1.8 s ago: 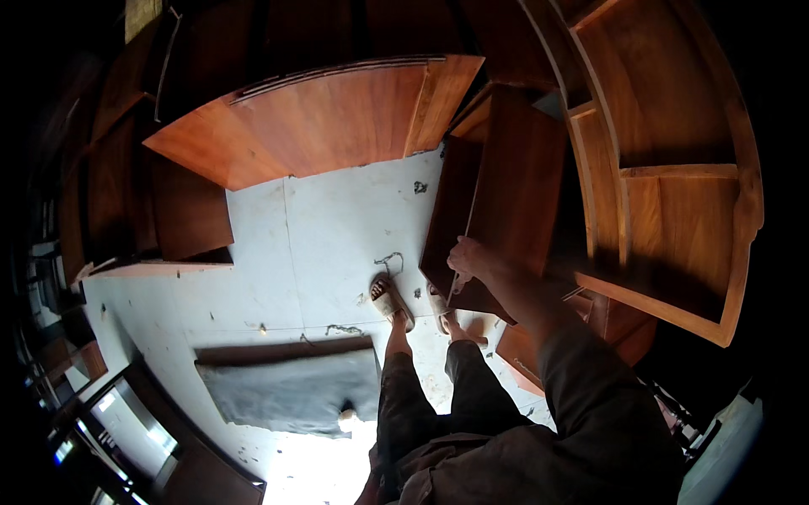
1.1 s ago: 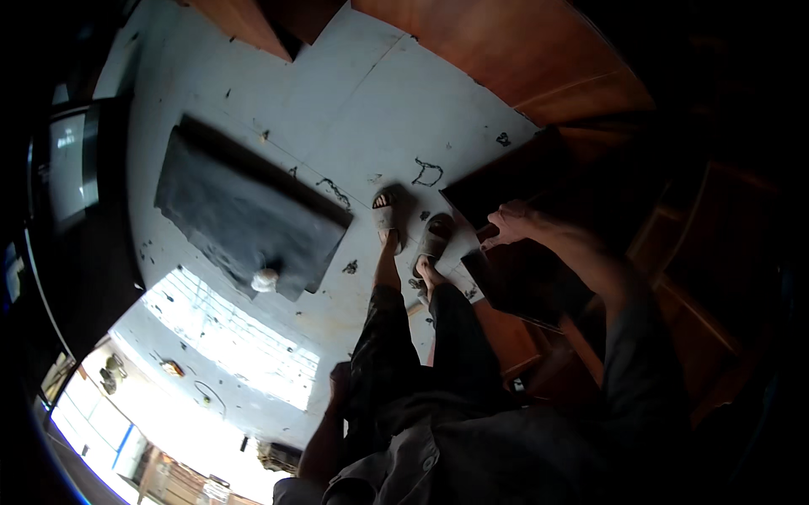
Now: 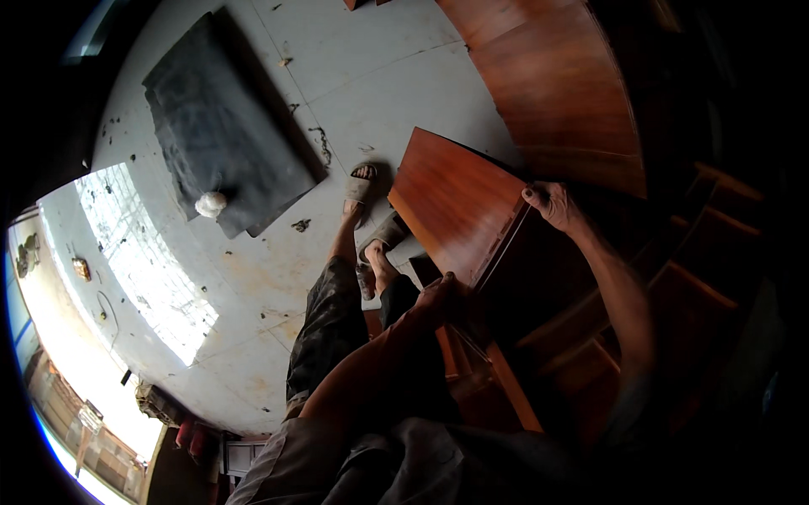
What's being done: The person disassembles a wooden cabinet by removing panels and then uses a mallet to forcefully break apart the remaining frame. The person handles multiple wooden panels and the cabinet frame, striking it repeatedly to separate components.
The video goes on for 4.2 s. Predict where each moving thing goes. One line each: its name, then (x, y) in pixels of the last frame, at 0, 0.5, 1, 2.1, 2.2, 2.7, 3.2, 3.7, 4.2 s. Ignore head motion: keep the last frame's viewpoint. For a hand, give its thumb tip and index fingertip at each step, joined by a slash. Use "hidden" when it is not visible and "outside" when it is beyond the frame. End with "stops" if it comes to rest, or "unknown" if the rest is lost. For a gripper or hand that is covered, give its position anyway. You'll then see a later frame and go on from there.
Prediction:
wooden drawer frame: (483, 227) (466, 225) (408, 184) (153, 92) (159, 97) (149, 127) (168, 128) (148, 138) (200, 145)
left hand: (450, 275)/(461, 284) (466, 294)/(479, 300) (323, 253)/(364, 244) (122, 123)/(133, 122) (128, 125)/(138, 125) (146, 147)/(156, 149) (172, 200)/(171, 191) (166, 231)/(166, 226) (239, 250)/(237, 240)
right hand: (522, 192)/(532, 198) (549, 190)/(549, 196) (573, 183)/(564, 169) (234, 126)/(261, 110) (237, 131)/(268, 115) (290, 127)/(305, 128) (205, 62)/(208, 86) (169, 80)/(188, 88) (236, 135)/(254, 140)

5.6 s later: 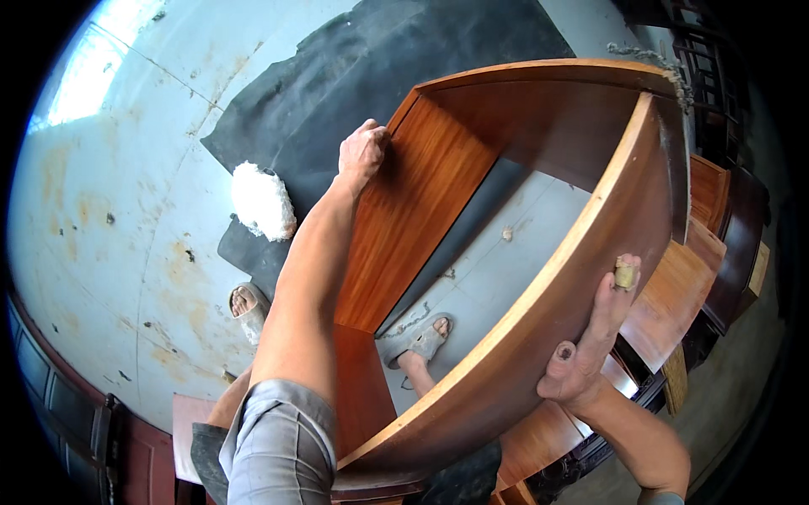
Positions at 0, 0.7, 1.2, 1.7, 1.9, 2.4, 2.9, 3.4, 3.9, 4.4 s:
wooden drawer frame: (506, 271) (504, 265) (498, 270) (506, 267) (508, 269) (459, 296) (441, 296) (448, 302) (446, 315) (446, 332)
left hand: (384, 139)/(387, 134) (383, 141)/(390, 135) (372, 141)/(370, 139) (379, 144)/(377, 146) (369, 126)/(364, 130) (608, 70)/(585, 24) (640, 82)/(634, 74) unknown
right hand: (568, 341)/(612, 269) (568, 341)/(606, 271) (563, 344)/(601, 275) (562, 345)/(601, 274) (564, 344)/(602, 273) (544, 327)/(588, 270) (539, 322)/(580, 263) (525, 325)/(575, 262) (518, 327)/(565, 264) (552, 307)/(597, 252)

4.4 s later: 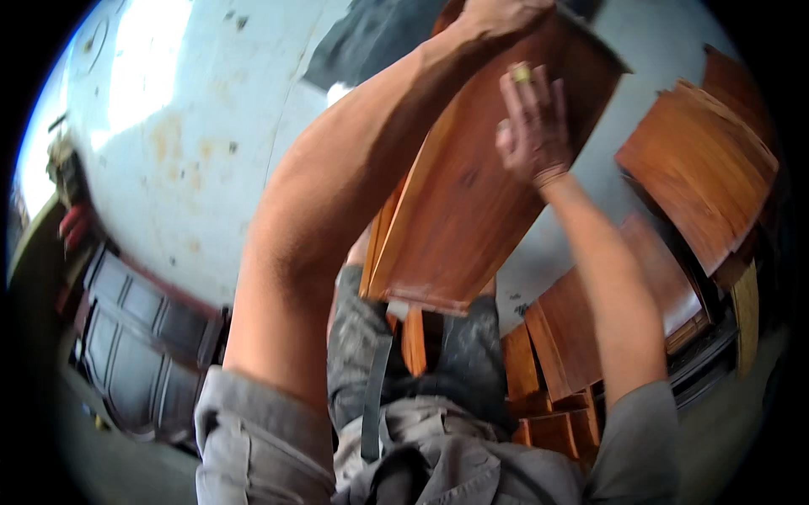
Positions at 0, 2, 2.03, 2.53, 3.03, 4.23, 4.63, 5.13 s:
wooden drawer frame: (470, 170) (426, 119) stops
flat wooden panel: (571, 328) (571, 328) (571, 328) (571, 328) (603, 351) (591, 338) (607, 361) (599, 389)
left hand: outside (389, 280)/(380, 279) (393, 282)/(384, 281) (421, 322)/(410, 320) (444, 355)/(433, 354) (434, 391)/(423, 389) (469, 375)/(461, 375) (619, 404)/(608, 384)
right hand: (510, 124)/(508, 76) (507, 378)/(507, 372) (502, 379)/(503, 372) (569, 371)/(582, 370) (585, 358)/(599, 362) (593, 338)/(592, 340) (605, 363)/(603, 367) (587, 442)/(600, 438)

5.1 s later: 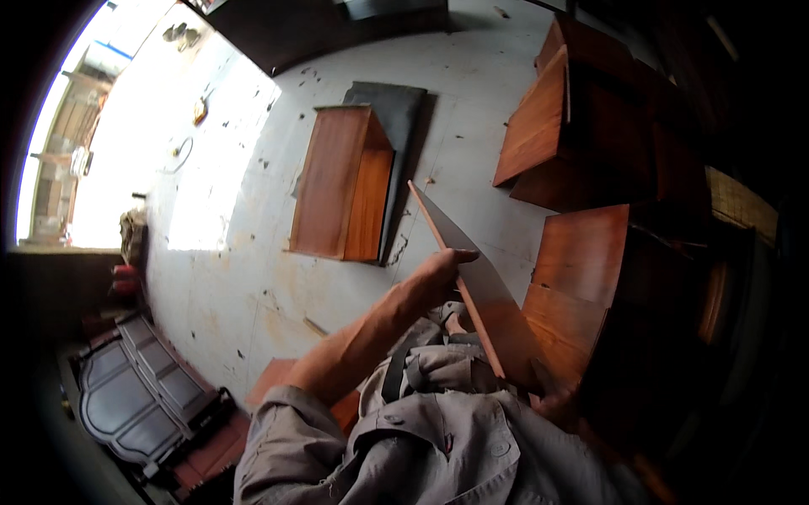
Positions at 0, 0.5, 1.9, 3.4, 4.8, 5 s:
flat wooden panel: (483, 290) (439, 240) (367, 173) (361, 169) (353, 170) (353, 169)
left hand: (472, 253)/(471, 262) (416, 243)/(423, 238) (303, 253)/(314, 248) (320, 243)/(327, 244) (311, 251)/(319, 250) (312, 252)/(320, 250)
right hand: (532, 390)/(537, 362) (494, 356)/(496, 309) (330, 115)/(331, 117) (323, 106)/(334, 108) (299, 120)/(314, 121) (296, 123)/(312, 124)

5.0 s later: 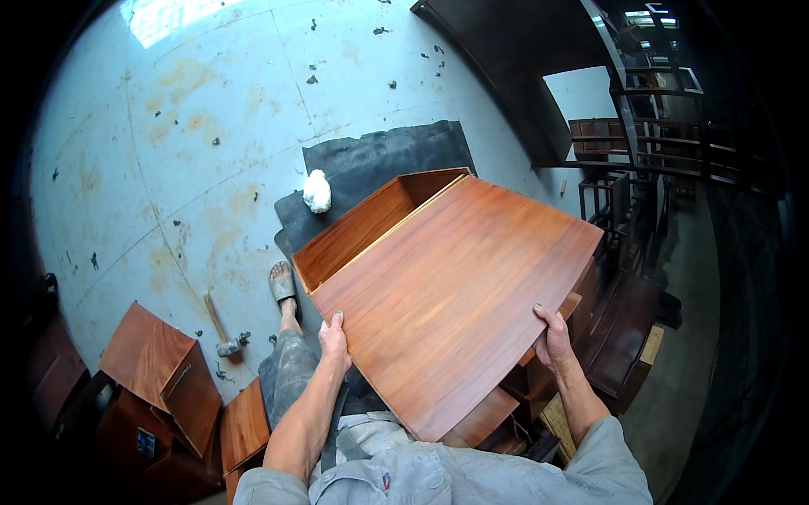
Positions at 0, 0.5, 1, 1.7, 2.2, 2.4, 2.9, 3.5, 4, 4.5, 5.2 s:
flat wooden panel: (458, 294) (458, 295) (453, 295) (451, 297) (451, 297) (452, 296) (455, 291) (453, 290) (452, 259) (484, 214) (409, 189)
left hand: (337, 313)/(338, 307) (338, 307)/(337, 302) (340, 307)/(339, 305) (347, 305)/(343, 298) (346, 305)/(343, 300) (347, 304)/(343, 300) (338, 309)/(335, 305) (332, 307)/(334, 305) (320, 285)/(322, 282) (413, 321)/(403, 310) (384, 338)/(369, 346)
right hand: (540, 307)/(529, 299) (539, 308)/(531, 296) (536, 300)/(524, 295) (553, 290)/(544, 282) (552, 289)/(544, 282) (550, 292)/(540, 287) (543, 291)/(532, 287) (537, 277)/(524, 273) (499, 249)/(485, 251) (429, 230)/(425, 227) (488, 234)/(493, 214)

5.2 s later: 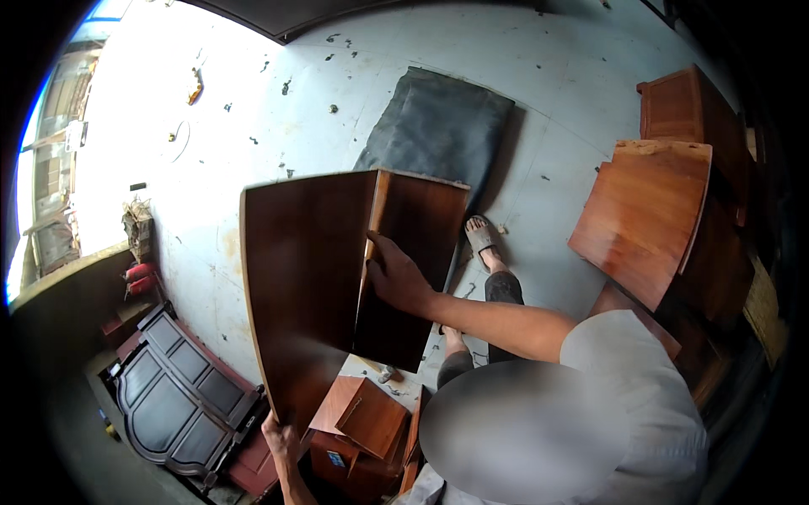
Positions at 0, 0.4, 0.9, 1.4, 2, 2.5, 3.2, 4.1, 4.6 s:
flat wooden panel: (303, 278) (304, 306) (315, 319) (326, 344) (318, 295) (341, 287) (320, 280) (305, 315) (301, 347)
left hand: (292, 409)/(290, 413) (300, 424)/(301, 425) (303, 428)/(304, 429) (305, 436)/(306, 435) (304, 434)/(306, 438) (298, 422)/(297, 412) (303, 402)/(294, 393) (301, 390)/(290, 384) (301, 406)/(290, 400)
right hand: (373, 265)/(371, 234) (350, 232)/(352, 180) (327, 227)/(312, 185) (301, 220)/(284, 197) (267, 214)/(297, 214) (277, 180)/(281, 185) (201, 266)/(211, 231) (245, 289)/(236, 260) (240, 357)/(215, 324)

